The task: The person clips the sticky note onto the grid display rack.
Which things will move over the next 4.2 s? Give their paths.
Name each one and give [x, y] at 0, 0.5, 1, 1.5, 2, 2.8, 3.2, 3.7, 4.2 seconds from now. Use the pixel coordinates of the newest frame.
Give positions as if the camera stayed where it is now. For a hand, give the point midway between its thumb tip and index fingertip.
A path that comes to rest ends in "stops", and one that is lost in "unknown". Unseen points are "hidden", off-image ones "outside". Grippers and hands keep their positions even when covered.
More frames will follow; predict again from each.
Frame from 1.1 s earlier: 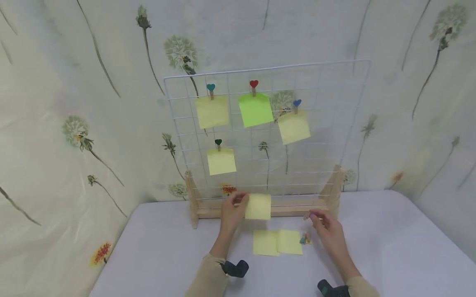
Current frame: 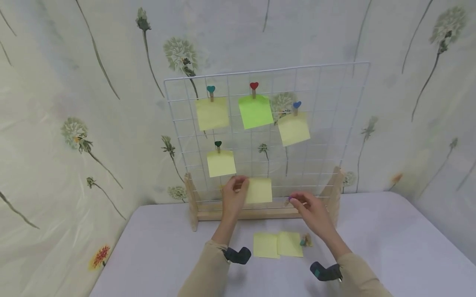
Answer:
yellow sticky note: [259, 191] [261, 188] [269, 185] [270, 179] [267, 176] [266, 172] [263, 166] [261, 162] [261, 163]
purple heart clothespin: [289, 200] [289, 194] [288, 185] [291, 179] [284, 174] [278, 167] [276, 167] [272, 164] [265, 157]
left hand: [257, 178] [258, 175] [266, 172] [266, 167] [263, 163] [263, 159] [260, 154] [258, 151] [257, 151]
right hand: [298, 196] [297, 191] [297, 183] [301, 176] [293, 172] [287, 165] [284, 165] [280, 162] [274, 155]

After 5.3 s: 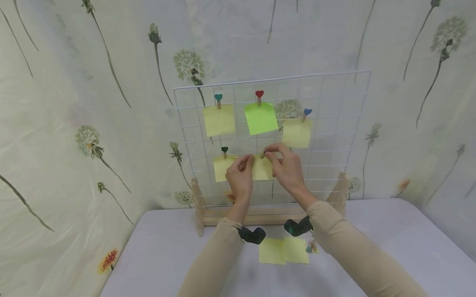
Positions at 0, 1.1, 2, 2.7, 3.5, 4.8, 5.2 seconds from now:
left hand: [261, 155] [261, 155] [261, 155] [261, 155] [261, 157] [262, 164] [262, 166]
right hand: [273, 152] [270, 147] [268, 147] [269, 147] [274, 149] [284, 164] [286, 169]

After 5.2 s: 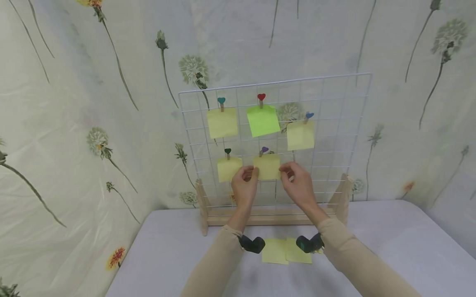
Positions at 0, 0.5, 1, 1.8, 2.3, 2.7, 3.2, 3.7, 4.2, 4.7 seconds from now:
left hand: [265, 167] [265, 172] [265, 176] [269, 196] [269, 212] [271, 223] [271, 231] [274, 233] stops
right hand: [289, 170] [292, 178] [297, 185] [309, 202] [312, 218] [309, 231] [317, 233] [327, 235] [323, 242] [322, 242]

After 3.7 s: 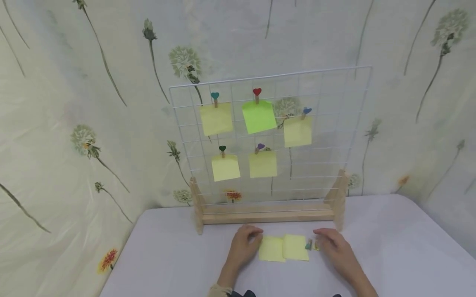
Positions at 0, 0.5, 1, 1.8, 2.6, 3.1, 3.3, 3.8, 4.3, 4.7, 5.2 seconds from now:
yellow sticky note: [271, 248] [271, 248] [271, 248] [268, 236] [271, 234] [280, 223] [281, 216] [287, 205] [295, 193] [299, 188] [300, 185]
yellow heart clothespin: [315, 246] [315, 246] [314, 244] [318, 237] [320, 235] [317, 231] [316, 228] [317, 205] [313, 188] [312, 184] [311, 177]
left hand: [270, 231] [271, 235] [269, 233] [264, 224] [267, 221] [276, 210] [278, 203] [287, 189] [292, 179] [293, 176] [294, 173]
right hand: [323, 232] [320, 239] [319, 239] [323, 232] [325, 230] [327, 225] [327, 222] [325, 201] [322, 186] [321, 182] [320, 176]

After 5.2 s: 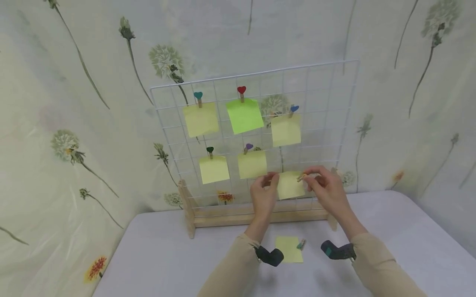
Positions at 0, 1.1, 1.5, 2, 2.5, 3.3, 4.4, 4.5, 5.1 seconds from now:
yellow heart clothespin: [301, 177] [297, 165] [291, 163] [286, 161] stops
left hand: [285, 173] [285, 166] [283, 166] [283, 166] [282, 165] [283, 166] [284, 173] [285, 174] [288, 186]
right hand: [311, 175] [307, 162] [300, 161] [295, 159] [292, 158] [290, 157] [304, 164] [306, 166] [301, 193]

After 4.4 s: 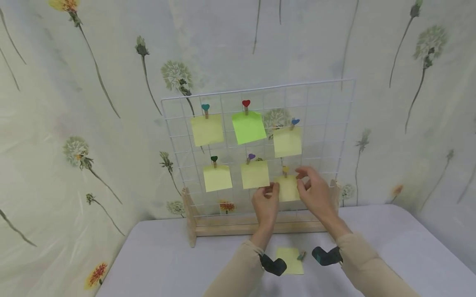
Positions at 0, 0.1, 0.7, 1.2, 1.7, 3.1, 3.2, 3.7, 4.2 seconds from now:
yellow sticky note: [290, 261] [290, 261] [290, 261] [290, 261] [290, 261] [290, 261] [287, 261] [285, 261] [274, 255]
left hand: [285, 183] [286, 184] [289, 196] [290, 217] [285, 226] [285, 247] [284, 247] [282, 246] [274, 234]
right hand: [304, 174] [306, 176] [301, 202] [303, 219] [306, 227] [313, 241] stops

